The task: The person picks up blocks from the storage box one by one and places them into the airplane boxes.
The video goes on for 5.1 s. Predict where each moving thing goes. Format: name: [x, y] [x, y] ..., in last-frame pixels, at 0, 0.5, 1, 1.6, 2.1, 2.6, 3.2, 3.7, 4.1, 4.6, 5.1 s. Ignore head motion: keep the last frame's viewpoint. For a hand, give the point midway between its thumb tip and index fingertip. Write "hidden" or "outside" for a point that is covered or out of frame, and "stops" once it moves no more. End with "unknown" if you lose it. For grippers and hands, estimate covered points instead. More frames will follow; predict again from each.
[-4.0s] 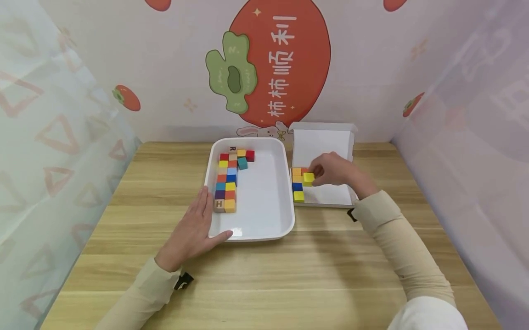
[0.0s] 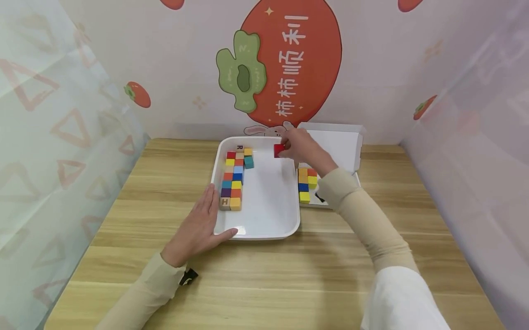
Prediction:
red block: [279, 150] [313, 168] [317, 187] stops
teal block: [249, 162] [249, 162] [249, 162] [249, 162] [249, 162] [249, 162] [249, 161] [249, 160] [262, 152] [290, 161] [319, 187]
right hand: [278, 151] [314, 172] [319, 189] [316, 192] [310, 182] [266, 157] [249, 160] [248, 160] [259, 153] [288, 164] [319, 191]

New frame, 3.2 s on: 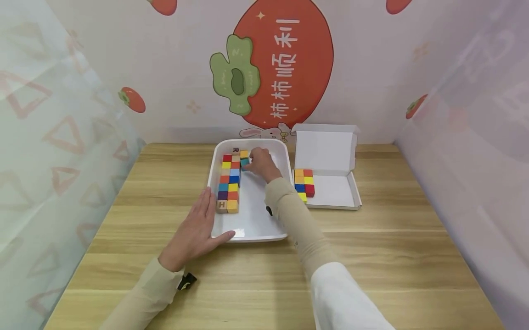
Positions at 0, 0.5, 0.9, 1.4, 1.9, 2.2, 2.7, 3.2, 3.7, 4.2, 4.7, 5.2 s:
teal block: [245, 163] [245, 162] [257, 154] [285, 162] [315, 187] [315, 194] [310, 196] stops
right hand: [245, 162] [244, 162] [255, 155] [283, 165] [314, 190] [315, 197] [311, 200] [309, 190] [267, 181] [235, 187] stops

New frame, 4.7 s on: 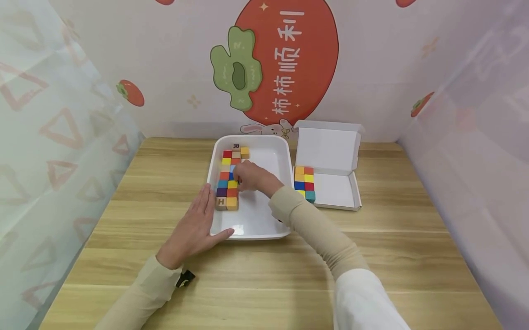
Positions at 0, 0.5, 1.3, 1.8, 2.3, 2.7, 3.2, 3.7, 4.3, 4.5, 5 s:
yellow block: [232, 184] [233, 186] [242, 182] [284, 166] [323, 171] [320, 175] stops
right hand: [234, 187] [234, 189] [244, 183] [287, 169] [327, 174] [323, 177] [323, 175] [305, 165] [248, 167] [239, 174] [233, 198]

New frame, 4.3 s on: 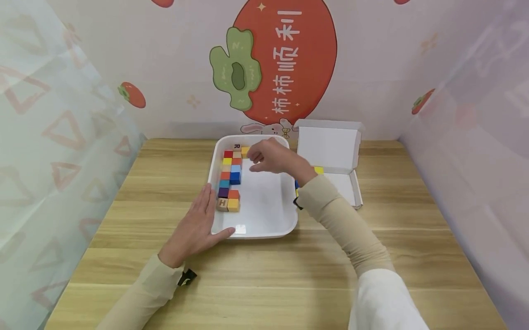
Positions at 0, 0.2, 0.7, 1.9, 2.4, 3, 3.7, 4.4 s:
red-orange block: [234, 194] [234, 194] [233, 194] [242, 178] [303, 170] [324, 181] [320, 179] hidden
right hand: [248, 167] [239, 173] [234, 197] [243, 182] [303, 176] [324, 185] [321, 183] [279, 174]

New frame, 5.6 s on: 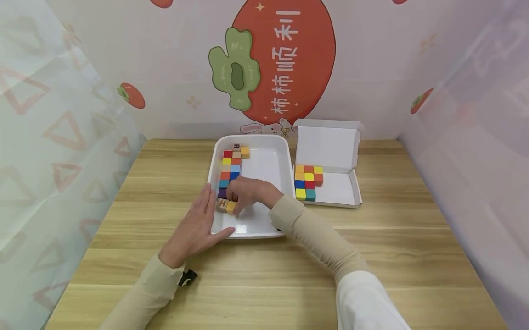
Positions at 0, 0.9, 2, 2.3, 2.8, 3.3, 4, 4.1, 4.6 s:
light orange block: [231, 207] [249, 183] [325, 184] [322, 185] stops
right hand: [229, 211] [247, 188] [325, 188] [323, 188] [321, 184] [278, 178] [231, 190] [229, 193] [226, 199]

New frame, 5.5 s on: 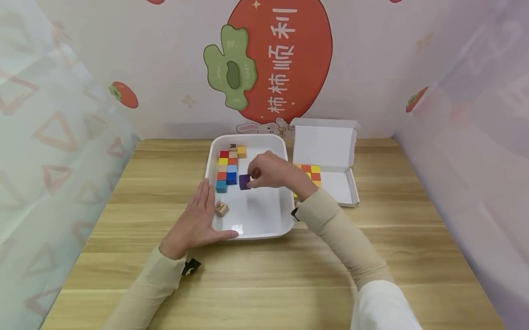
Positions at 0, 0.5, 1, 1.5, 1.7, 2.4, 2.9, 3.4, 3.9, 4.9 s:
purple block: [245, 182] [298, 175] [320, 188] [318, 194] stops
wooden letter H block: [222, 208] [222, 208] [222, 208] [222, 208] [222, 208] [222, 208] [222, 208] [221, 208] [221, 210] [280, 182]
right hand: [247, 184] [302, 179] [325, 191] [323, 197] [322, 197] [272, 187] [223, 189] [216, 209] [220, 211] [284, 182]

